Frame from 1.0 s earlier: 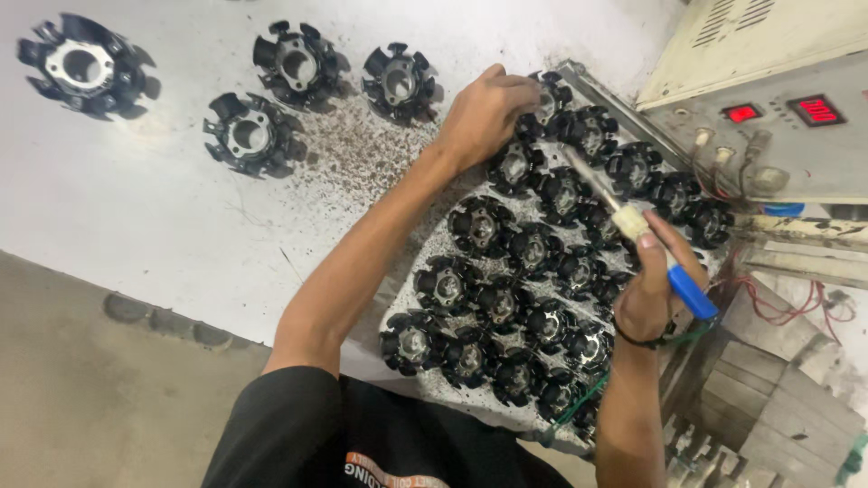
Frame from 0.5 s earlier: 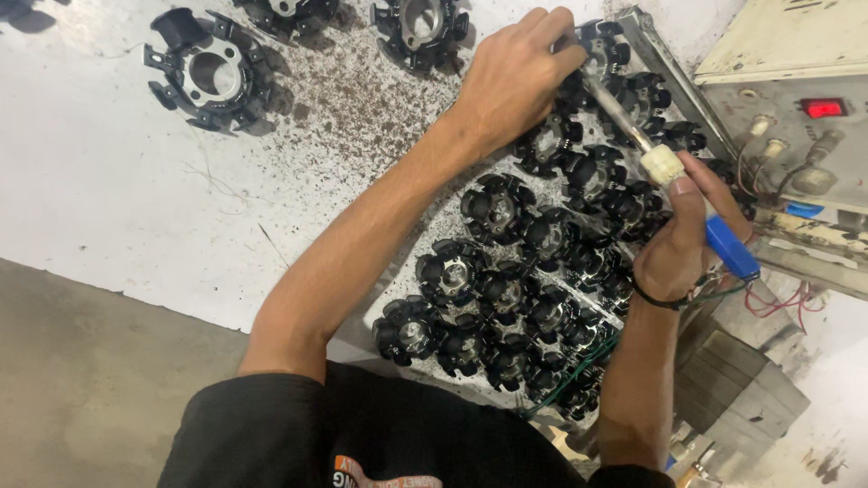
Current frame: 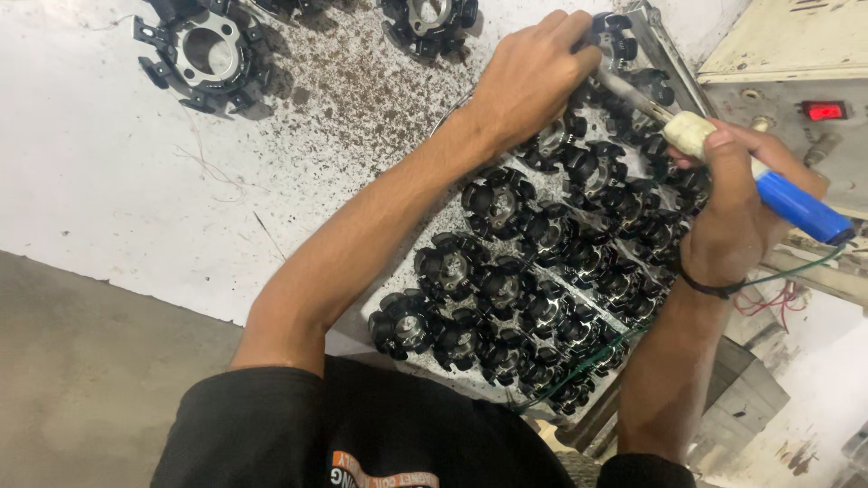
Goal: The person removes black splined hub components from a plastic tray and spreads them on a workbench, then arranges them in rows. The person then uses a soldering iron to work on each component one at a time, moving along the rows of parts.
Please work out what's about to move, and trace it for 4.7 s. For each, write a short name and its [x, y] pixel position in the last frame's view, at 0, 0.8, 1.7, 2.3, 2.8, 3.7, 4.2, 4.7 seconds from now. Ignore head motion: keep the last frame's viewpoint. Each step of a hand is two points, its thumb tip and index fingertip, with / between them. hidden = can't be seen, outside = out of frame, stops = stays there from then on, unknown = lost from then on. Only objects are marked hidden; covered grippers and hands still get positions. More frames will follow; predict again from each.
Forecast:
soldering iron with blue handle and cream collar: [694, 136] [637, 380] [590, 369] [580, 349] [574, 338] [563, 325] [581, 338] [598, 411]
left hand: [577, 70]/[584, 62] outside [542, 15]/outside [542, 28]/outside outside outside unknown
right hand: [724, 141]/[758, 130] [643, 392]/[655, 387] [596, 368]/[609, 342] [585, 352]/[606, 335] [576, 349]/[591, 332] [560, 347]/[576, 336] [581, 365]/[599, 347] [600, 434]/[616, 424]

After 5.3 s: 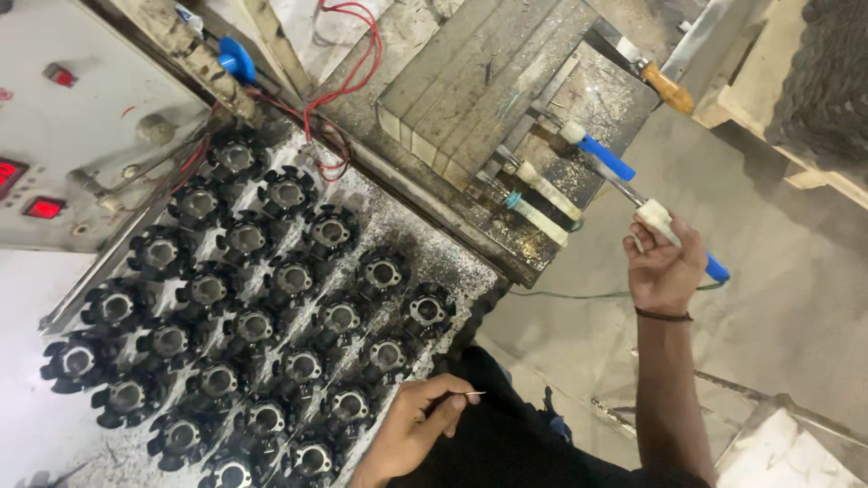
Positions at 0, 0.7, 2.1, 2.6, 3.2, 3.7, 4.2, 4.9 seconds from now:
soldering iron with blue handle and cream collar: [656, 220] [552, 170] stops
soldering iron with blue handle and white collar: [574, 133] [574, 132] [375, 380] [390, 377] [453, 348] [405, 368] [425, 332] [431, 308]
thin solder wire: [468, 393] [471, 394] hidden hidden outside outside outside [334, 464]
left hand: [460, 396]/[471, 401] [464, 399]/[472, 397] [404, 391]/[417, 382] outside [360, 473]/[313, 452] [367, 459]/[321, 444] [388, 426]/[345, 409] [419, 380]/[382, 353]
right hand: [682, 220]/[660, 205] [583, 157]/[593, 143] [425, 395]/[391, 334] [418, 352]/[398, 347] [483, 333]/[471, 324] [475, 378]/[429, 321] [440, 352]/[437, 321] [439, 342]/[434, 306]

